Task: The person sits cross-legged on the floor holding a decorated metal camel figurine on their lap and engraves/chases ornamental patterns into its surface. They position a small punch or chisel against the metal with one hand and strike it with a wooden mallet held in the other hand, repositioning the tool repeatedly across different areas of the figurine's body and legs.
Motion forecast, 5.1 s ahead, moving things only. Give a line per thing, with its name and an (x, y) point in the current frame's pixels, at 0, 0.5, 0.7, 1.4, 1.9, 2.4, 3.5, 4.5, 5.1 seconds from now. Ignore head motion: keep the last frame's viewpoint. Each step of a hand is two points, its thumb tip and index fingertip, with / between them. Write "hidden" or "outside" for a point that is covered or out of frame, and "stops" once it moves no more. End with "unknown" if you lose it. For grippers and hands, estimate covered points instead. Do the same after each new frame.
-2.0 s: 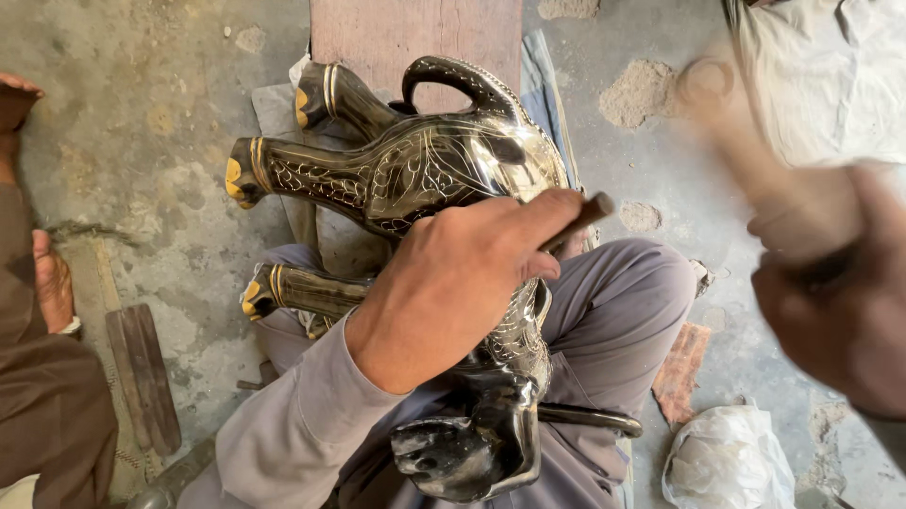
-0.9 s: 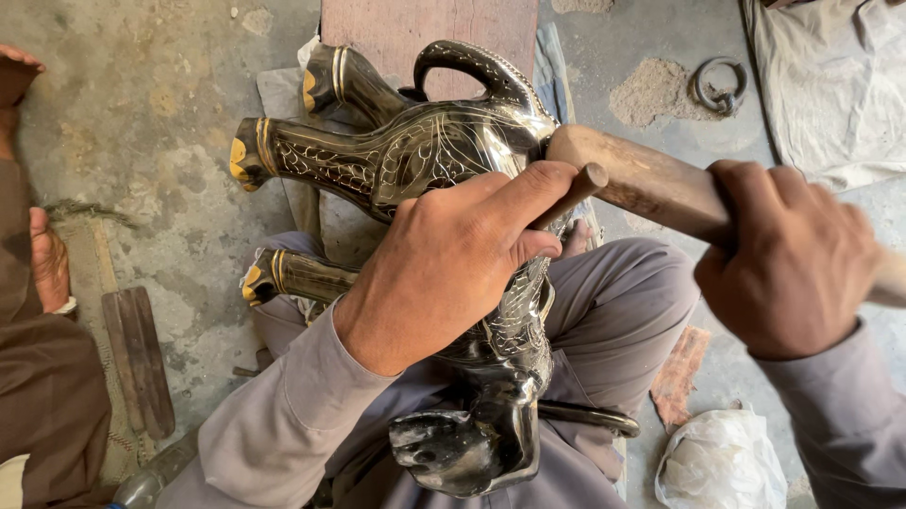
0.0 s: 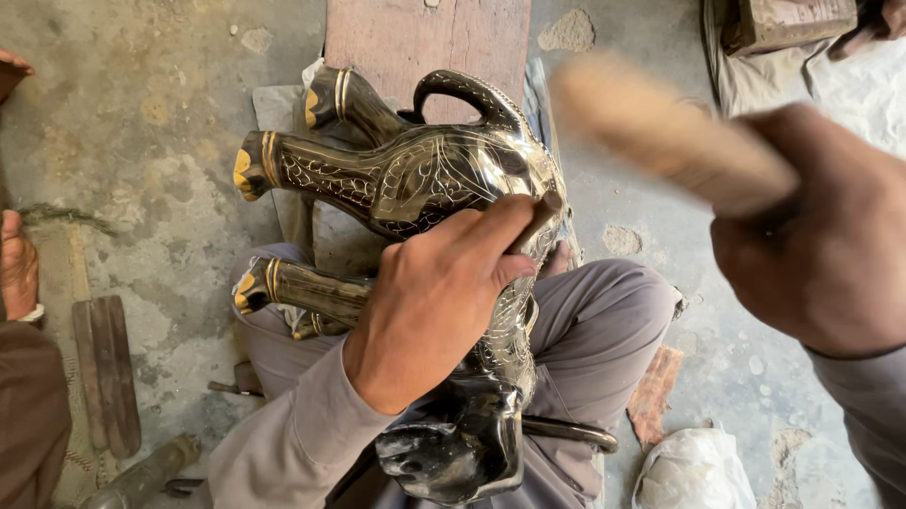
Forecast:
wooden mallet stick: (687, 144) (529, 262) (555, 276) (654, 208) (679, 190) (740, 25) (581, 138) (726, 219) (601, 262)
small metal chisel: (535, 223) (518, 220) (511, 218) (483, 212) (531, 218) (436, 182) (353, 282) (512, 214) (371, 130)
left hand: (530, 251)/(527, 206) (475, 292)/(442, 282) (479, 291)/(457, 274) (504, 252)/(481, 187) (520, 263)/(540, 185) (458, 225)/(437, 157) (415, 273)/(370, 252) (470, 253)/(494, 202) (395, 222)/(411, 109)
right hand: (731, 197)/(731, 140) (690, 300)/(642, 193) (701, 322)/(656, 192) (735, 235)/(727, 190) (719, 229)/(742, 180) (730, 163)/(725, 70) (716, 156)/(678, 68) (727, 295)/(764, 241) (606, 322)/(634, 277)

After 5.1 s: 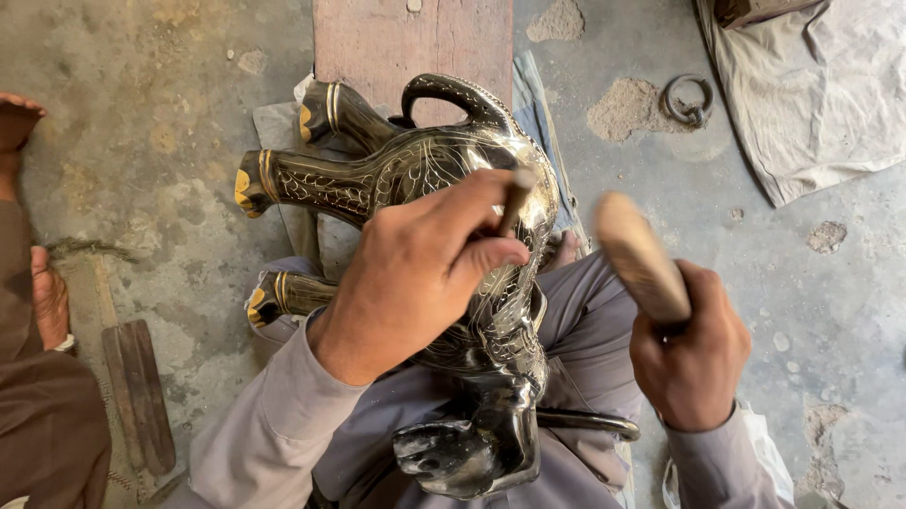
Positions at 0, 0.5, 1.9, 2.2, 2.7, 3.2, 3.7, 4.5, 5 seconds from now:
wooden mallet stick: (644, 262) (662, 133) (657, 319) (779, 271) (712, 305) (708, 286) (509, 388) (554, 419) (674, 305)
small metal chisel: (514, 202) (493, 215) (501, 347) (570, 334) (506, 322) (556, 331) hidden hidden (472, 374)
left hand: (531, 255)/(538, 189) (503, 258)/(484, 187) (451, 363)/(478, 330) (527, 356)/(565, 316) (534, 359)/(519, 303) (537, 360)/(551, 315) (471, 374)/(457, 345) (488, 395)/(464, 372) (484, 407)/(469, 348)
right hand: (651, 307)/(671, 272) (697, 206)/(700, 134) (680, 342)/(697, 308) (748, 334)/(768, 301) (742, 320)/(749, 283) (735, 322)/(747, 277) (669, 380)/(627, 323) (696, 456)/(656, 383) (731, 312)/(713, 285)

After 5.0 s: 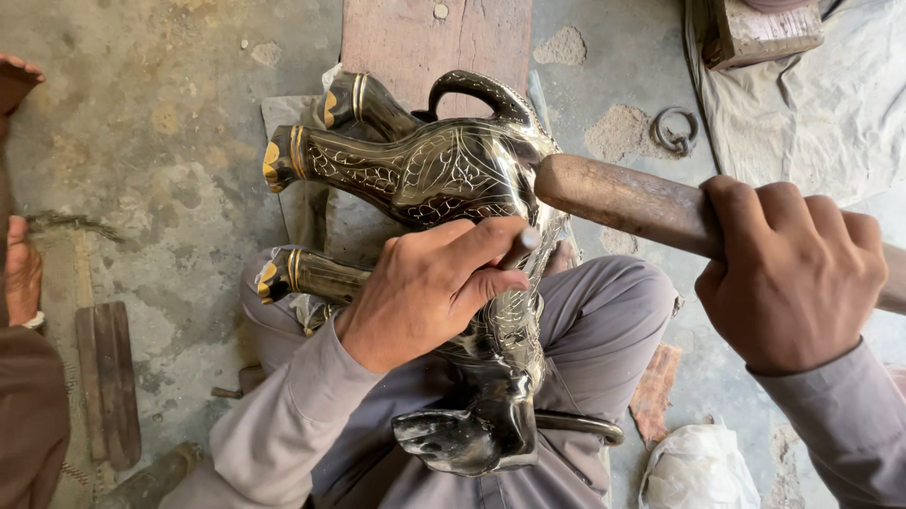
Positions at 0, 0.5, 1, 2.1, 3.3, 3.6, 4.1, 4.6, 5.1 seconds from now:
wooden mallet stick: (687, 219) (823, 154) (607, 237) (566, 285) (648, 293) (717, 248) (686, 238) (618, 197) (688, 193)
small metal chisel: (520, 249) (547, 240) hidden hidden (542, 238) (528, 242) (444, 265) (434, 289) (516, 254)
left hand: (527, 282)/(520, 223) (545, 277)/(542, 229) (495, 286)/(478, 255) (485, 297)/(455, 276) (547, 281)/(539, 228) (535, 273)/(533, 222) (483, 278)/(456, 259) (477, 288)/(452, 282) (519, 284)/(517, 243)
right hand: (736, 223)/(723, 195) (760, 239)/(769, 179) (725, 264)/(689, 187) (684, 291)/(639, 202) (667, 316)/(675, 271) (721, 259)/(739, 206) (712, 234)/(706, 209) (693, 211)/(665, 171) (733, 260)/(724, 187)

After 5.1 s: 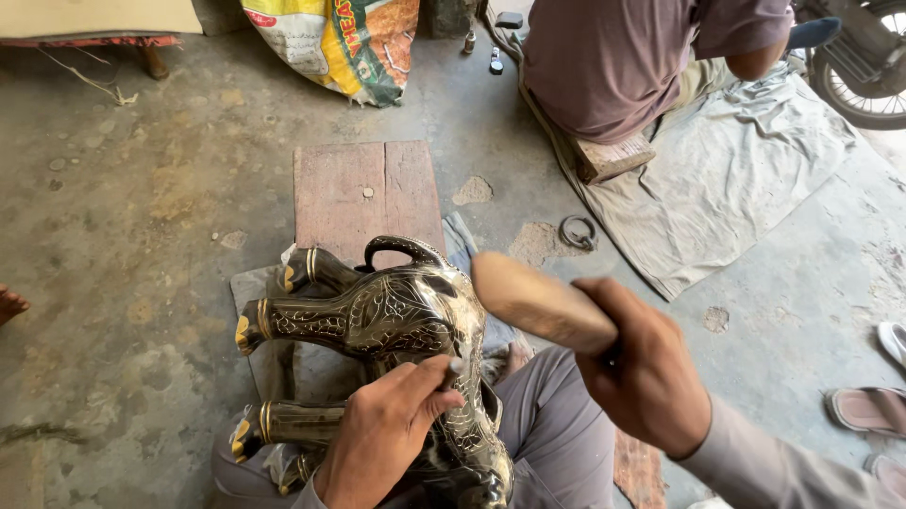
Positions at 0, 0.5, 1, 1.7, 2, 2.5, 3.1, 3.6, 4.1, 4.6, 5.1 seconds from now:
wooden mallet stick: (549, 304) (582, 365) (582, 362) (582, 312) (539, 338) (452, 399) (436, 438) (548, 349) (547, 353) (534, 353) (522, 375)
small metal chisel: (452, 373) (447, 384) (441, 396) (438, 390) (426, 397) hidden hidden (401, 392) (435, 395) (430, 396) (416, 427)
left hand: (459, 399)/(450, 364) (461, 420)/(459, 381) (447, 419)/(434, 387) (441, 419)/(432, 378) (436, 420)/(425, 385) (415, 438)/(395, 411) (380, 446)/(386, 438) (416, 417)/(400, 374) (439, 413)/(437, 370) (433, 416)/(427, 383) (426, 441)/(422, 403)
right hand: (597, 343)/(566, 297) (591, 364)/(588, 334) (597, 366)/(575, 333) (576, 347)/(561, 317) (570, 337)/(558, 304) (522, 377)/(483, 339) (504, 426)/(454, 374) (602, 364)/(574, 326) (578, 362)/(577, 318) (575, 359)/(564, 330) (561, 370)/(544, 340)

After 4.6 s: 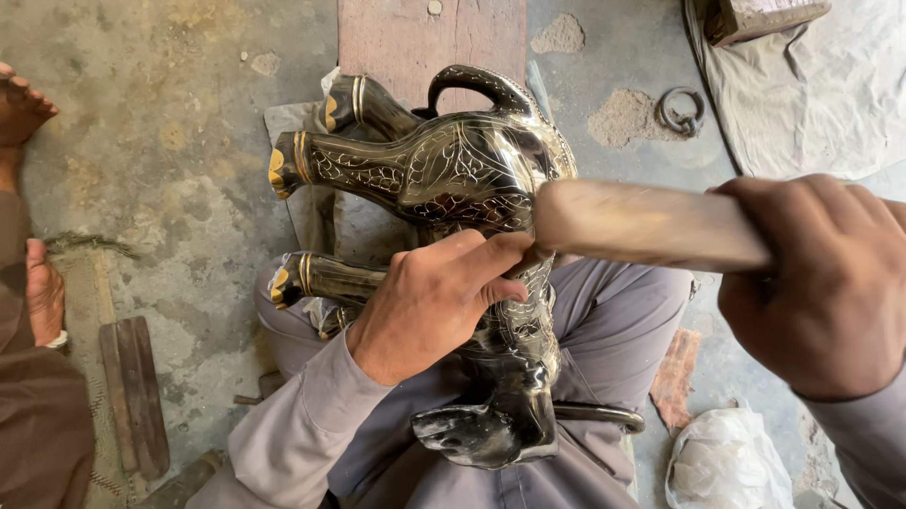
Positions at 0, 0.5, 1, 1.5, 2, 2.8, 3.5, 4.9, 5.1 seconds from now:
wooden mallet stick: (672, 229) (655, 253) (664, 265) (636, 289) (656, 223) (519, 376) (559, 220) (622, 318) (635, 306)
small metal chisel: (527, 260) (504, 292) (498, 303) (439, 301) (473, 295) (452, 309) (435, 320) (587, 301) (597, 311)
left hand: (524, 284)/(528, 243) (510, 311)/(518, 267) (491, 316)/(505, 280) (476, 306)/(454, 292) (497, 310)/(481, 284) (468, 324)/(458, 300) (479, 312)/(447, 303) (557, 313)/(597, 295) (552, 317)/(592, 296)
right hand: (732, 245)/(736, 203) (715, 256)/(708, 211) (685, 265)/(692, 221) (736, 322)/(705, 246) (713, 223)/(702, 189) (629, 311)/(590, 260) (685, 245)/(654, 184) (640, 362)/(661, 328) (648, 343)/(674, 313)

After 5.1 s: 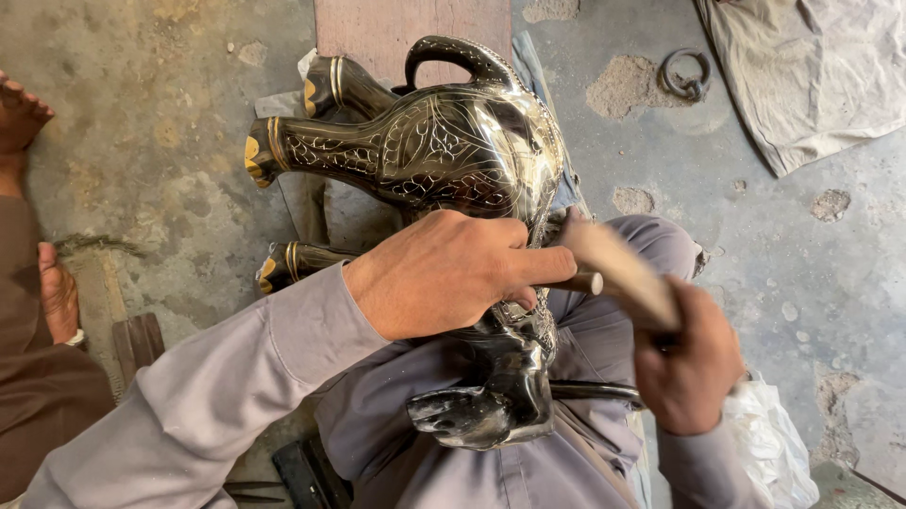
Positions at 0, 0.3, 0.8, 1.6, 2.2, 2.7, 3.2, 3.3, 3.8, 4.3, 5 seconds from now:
wooden mallet stick: (627, 279) (818, 332) (657, 246) (640, 334) (723, 374) (683, 326) (535, 324) (524, 293) (620, 190) (693, 239) (799, 116)
small metal chisel: (576, 283) (571, 291) (467, 292) (481, 298) (568, 330) (481, 291) (399, 289) (384, 289) (312, 287) (463, 194) (495, 213)
left hand: (530, 292)/(570, 267) (524, 291)/(555, 279) (493, 300)/(471, 276) (479, 302)/(486, 276) (515, 318)/(532, 315) (483, 300)/(489, 288) (458, 308)/(450, 284) (457, 309)/(454, 281) (358, 284)/(334, 270) (475, 228)/(461, 174) (479, 244)/(493, 185)
right hand: (642, 316)/(668, 284) (698, 315)/(734, 294) (678, 253)/(656, 212) (691, 302)/(710, 248) (659, 336)/(693, 319) (652, 341)/(690, 326) (641, 289)/(647, 255) (614, 290)/(597, 250) (623, 265)/(663, 216) (641, 285)/(671, 273) (710, 209)/(742, 140)

